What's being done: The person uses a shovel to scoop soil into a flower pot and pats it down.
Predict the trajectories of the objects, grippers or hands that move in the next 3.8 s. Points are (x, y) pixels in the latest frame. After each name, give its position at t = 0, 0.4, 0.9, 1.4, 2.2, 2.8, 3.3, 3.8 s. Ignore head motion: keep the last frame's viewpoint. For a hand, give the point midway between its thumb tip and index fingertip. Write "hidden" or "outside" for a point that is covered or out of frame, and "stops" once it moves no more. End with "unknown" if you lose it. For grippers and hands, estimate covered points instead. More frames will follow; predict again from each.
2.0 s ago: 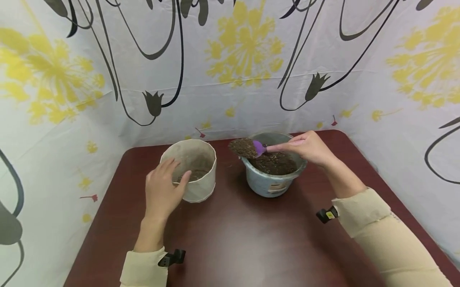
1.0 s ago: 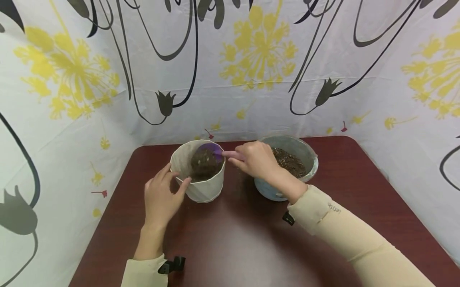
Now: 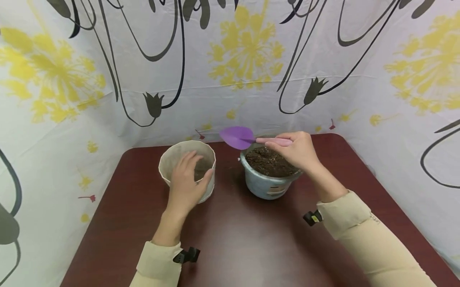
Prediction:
purple garden shovel with pink handle: (254, 140) (276, 143) (281, 155) (298, 153) (297, 151) (293, 162) stops
left hand: (212, 164) (235, 161) (255, 162) stops
right hand: (271, 143) (293, 145) (296, 159) (315, 154) (309, 151) (302, 164) (302, 163) (305, 158)

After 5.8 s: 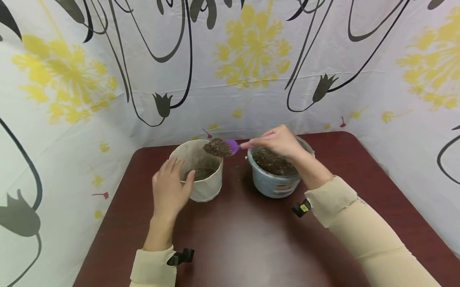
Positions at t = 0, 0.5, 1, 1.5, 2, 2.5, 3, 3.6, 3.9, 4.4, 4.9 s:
purple garden shovel with pink handle: (239, 147) (222, 150) (225, 146) (247, 138) (278, 140) (292, 152) (291, 159) (303, 146) (300, 155) (298, 160) (294, 161)
left hand: (193, 166) (185, 173) (187, 171) (214, 166) (245, 166) (259, 158) stops
right hand: (253, 143) (237, 153) (244, 151) (265, 142) (297, 144) (309, 155) (310, 160) (319, 148) (312, 156) (308, 159) (304, 159)

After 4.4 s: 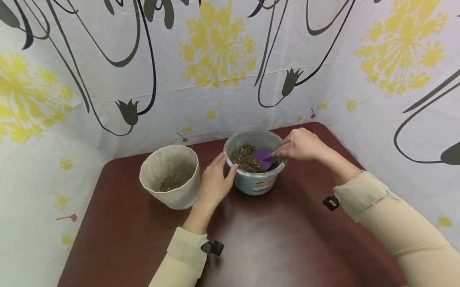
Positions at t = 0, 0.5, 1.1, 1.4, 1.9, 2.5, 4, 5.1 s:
purple garden shovel with pink handle: (271, 155) (268, 157) (266, 157) (267, 151) (269, 152) (266, 146) (197, 155) (222, 138)
left hand: (236, 159) (236, 159) (236, 159) (236, 159) (236, 159) (231, 158) (158, 182) (181, 170)
right hand: (280, 154) (277, 154) (277, 152) (281, 149) (283, 149) (281, 144) (211, 156) (240, 141)

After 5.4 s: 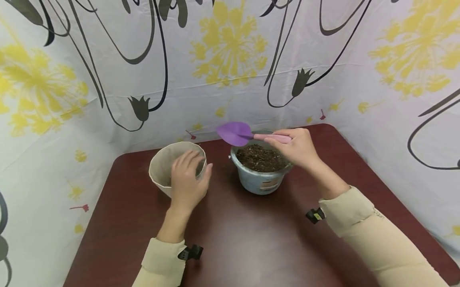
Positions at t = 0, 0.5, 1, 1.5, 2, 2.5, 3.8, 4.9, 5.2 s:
purple garden shovel with pink handle: (252, 136) (272, 151) (273, 157) (287, 143) (277, 154) (267, 157) (280, 150) (261, 142) (248, 144)
left hand: (211, 162) (241, 160) (246, 161) (246, 161) (245, 161) (244, 161) (243, 162) (201, 159) (183, 166)
right hand: (271, 138) (285, 149) (289, 156) (301, 145) (290, 153) (279, 155) (295, 149) (276, 139) (263, 142)

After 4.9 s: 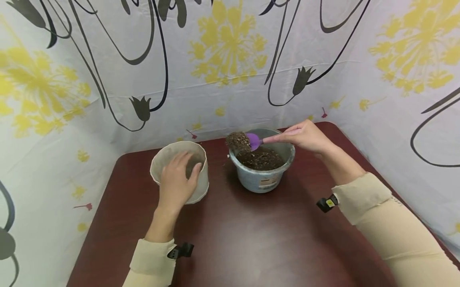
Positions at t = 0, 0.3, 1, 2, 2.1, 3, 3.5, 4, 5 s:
purple garden shovel with pink handle: (261, 141) (248, 144) (204, 152) (220, 141) (226, 138) (269, 146) (264, 156) (284, 144) (272, 154)
left hand: (201, 159) (184, 165) (169, 180) (177, 168) (183, 166) (240, 159) stops
right hand: (276, 137) (263, 141) (218, 152) (236, 145) (243, 144) (286, 147) (278, 157) (300, 144) (284, 152)

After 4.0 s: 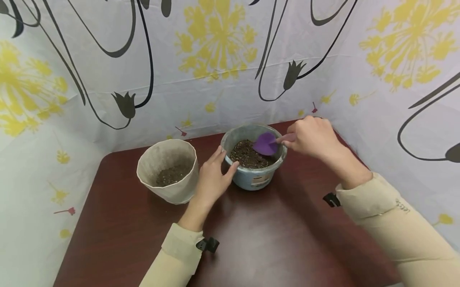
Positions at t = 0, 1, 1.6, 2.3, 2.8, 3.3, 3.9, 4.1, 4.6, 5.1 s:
purple garden shovel with pink handle: (276, 141) (264, 151) (258, 156) (266, 151) (272, 148) (272, 145) (258, 140) (249, 141) (222, 142) (190, 148)
left hand: (236, 156) (235, 156) (236, 157) (235, 157) (235, 158) (234, 158) (204, 155) (192, 158) (161, 169) (150, 179)
right hand: (293, 141) (276, 149) (274, 156) (280, 150) (285, 147) (284, 143) (272, 138) (263, 138) (236, 140) (207, 150)

